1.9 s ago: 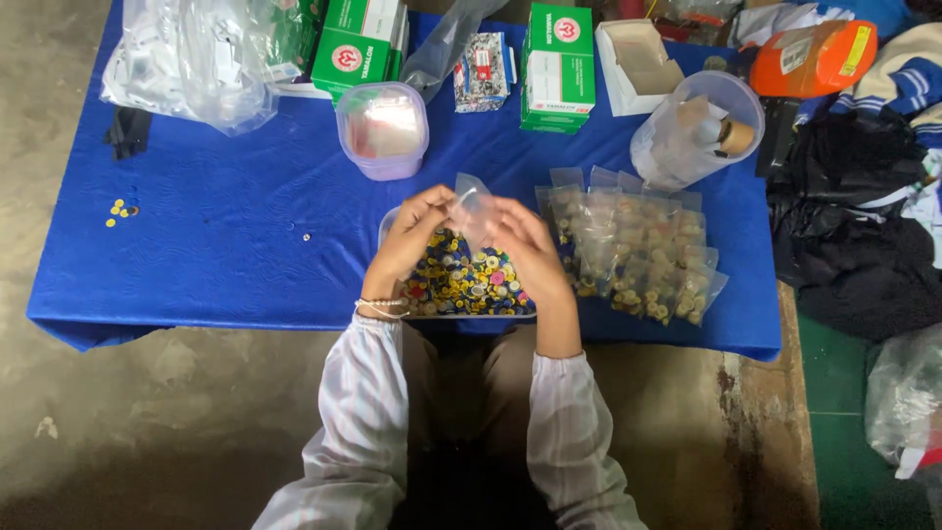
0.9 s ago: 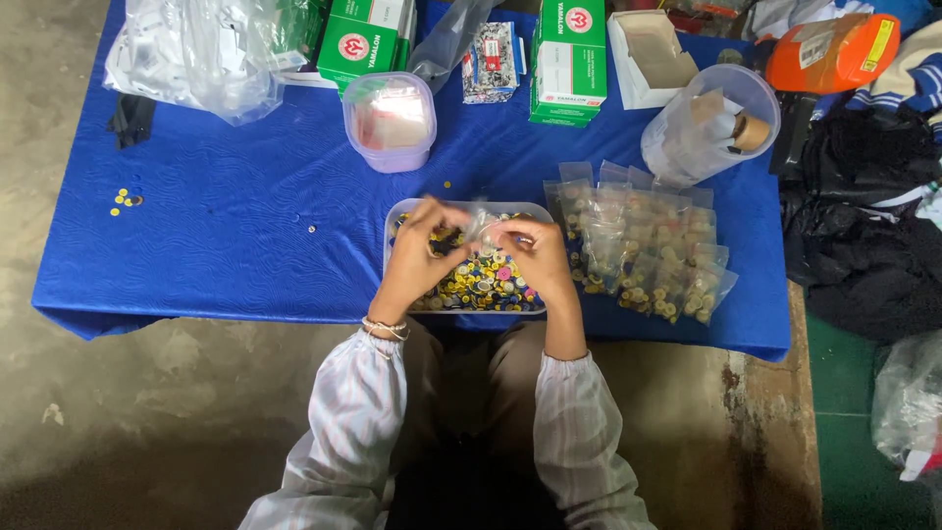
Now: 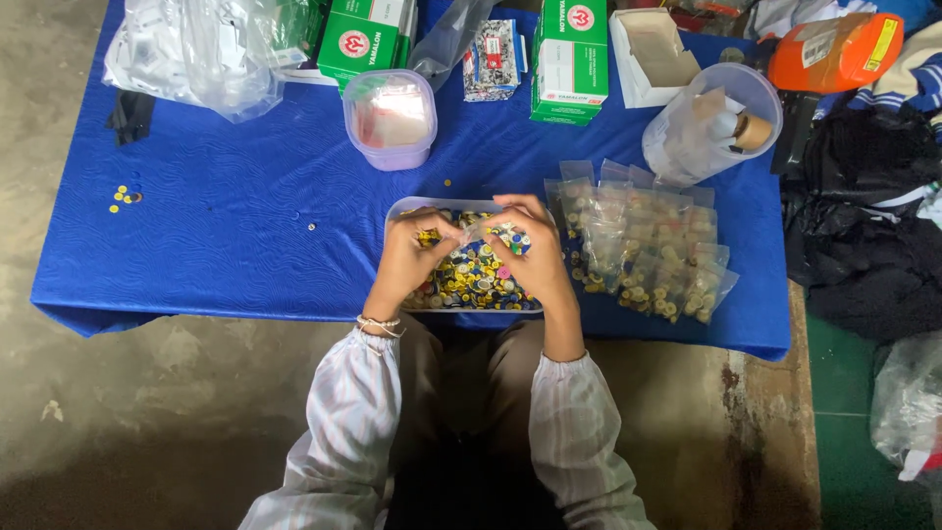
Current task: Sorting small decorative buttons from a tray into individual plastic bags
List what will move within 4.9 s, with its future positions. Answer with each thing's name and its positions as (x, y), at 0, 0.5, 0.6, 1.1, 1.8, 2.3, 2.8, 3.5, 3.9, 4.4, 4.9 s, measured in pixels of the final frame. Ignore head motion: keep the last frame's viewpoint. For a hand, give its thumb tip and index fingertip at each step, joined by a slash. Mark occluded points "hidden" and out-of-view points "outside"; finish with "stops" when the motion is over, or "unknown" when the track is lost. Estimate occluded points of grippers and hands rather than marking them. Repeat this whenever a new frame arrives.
small clear plastic zip bag: (471, 236) (469, 271) (464, 259) (453, 283) (429, 231) (435, 233) (453, 241) (419, 211) (422, 211) (434, 228) (457, 249)
left hand: (463, 238)/(467, 234) (472, 272)/(477, 228) (465, 278)/(476, 240) (471, 307)/(477, 255) (450, 245)/(441, 203) (449, 245)/(441, 207) (458, 255)/(460, 224) (444, 219)/(417, 186) (450, 225)/(422, 188) (452, 234)/(437, 203) (457, 259)/(459, 235)
right hand: (490, 235)/(485, 225) (480, 250)/(479, 249) (474, 257)/(473, 256) (474, 275)/(472, 272) (441, 302)/(463, 288) (465, 293)/(460, 287) (467, 238)/(468, 224) (465, 262)/(458, 262) (454, 283)/(450, 266) (463, 263)/(459, 254) (464, 246)/(457, 232)

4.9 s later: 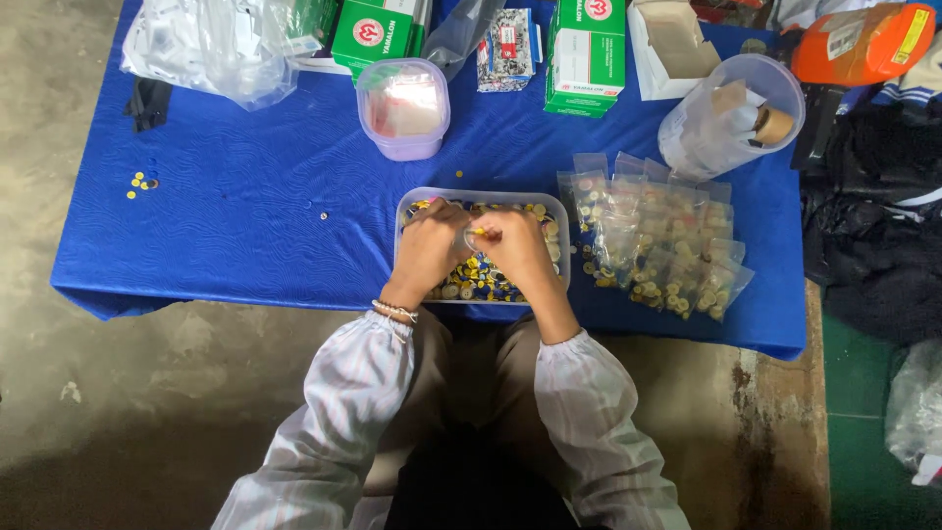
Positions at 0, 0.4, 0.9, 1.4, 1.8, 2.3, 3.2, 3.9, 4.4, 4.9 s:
small clear plastic zip bag: (468, 240) (465, 231) (435, 202) (446, 216) (470, 225) (462, 226) (453, 217) (461, 221) (467, 212) (477, 204)
left hand: (468, 250)/(471, 225) (476, 236)/(473, 210) (460, 213)/(442, 184) (465, 224)/(456, 190) (473, 237)/(470, 215) (480, 230)/(473, 206) (475, 232)/(460, 182) (472, 237)/(468, 205) (480, 233)/(470, 186) (476, 233)/(469, 194)
right hand: (476, 236)/(468, 223) (477, 217)/(473, 210) (490, 251)/(489, 240) (488, 239)/(487, 229) (484, 227)/(485, 214) (478, 215)/(465, 200) (482, 245)/(482, 242) (477, 224)/(470, 209) (485, 221)/(480, 210) (501, 211)/(499, 203)

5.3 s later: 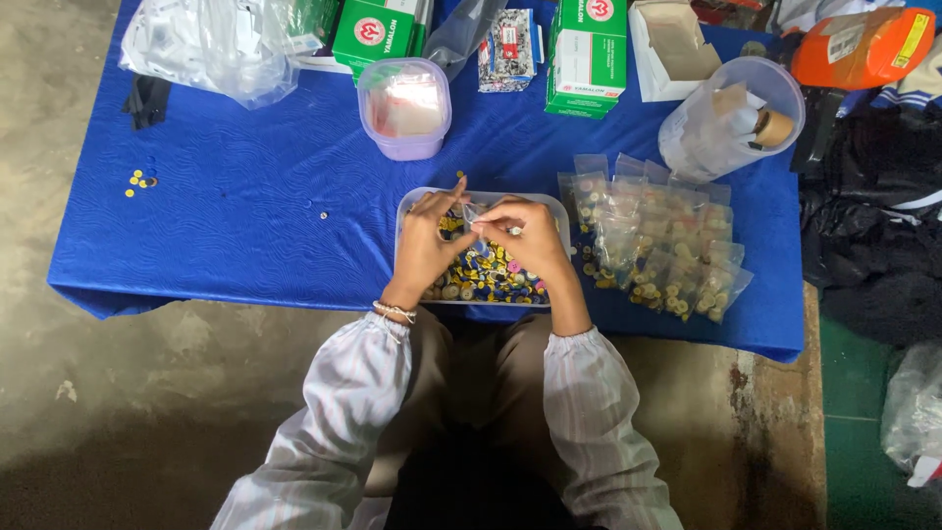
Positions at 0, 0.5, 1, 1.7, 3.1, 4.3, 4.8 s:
small clear plastic zip bag: (473, 224) (450, 204) (451, 211) (472, 233) (471, 217) (476, 237) (482, 230)
left hand: (478, 229)/(469, 182) (459, 215)/(446, 194) (460, 221)/(448, 195) (470, 248)/(473, 222) (481, 227)/(464, 209) (468, 224)/(473, 222) (465, 218)/(478, 214)
right hand: (475, 229)/(474, 220) (484, 237)/(482, 232) (474, 252)/(478, 248) (480, 238)/(481, 227) (491, 228)/(484, 208) (489, 220)/(488, 215) (493, 216)/(488, 210)

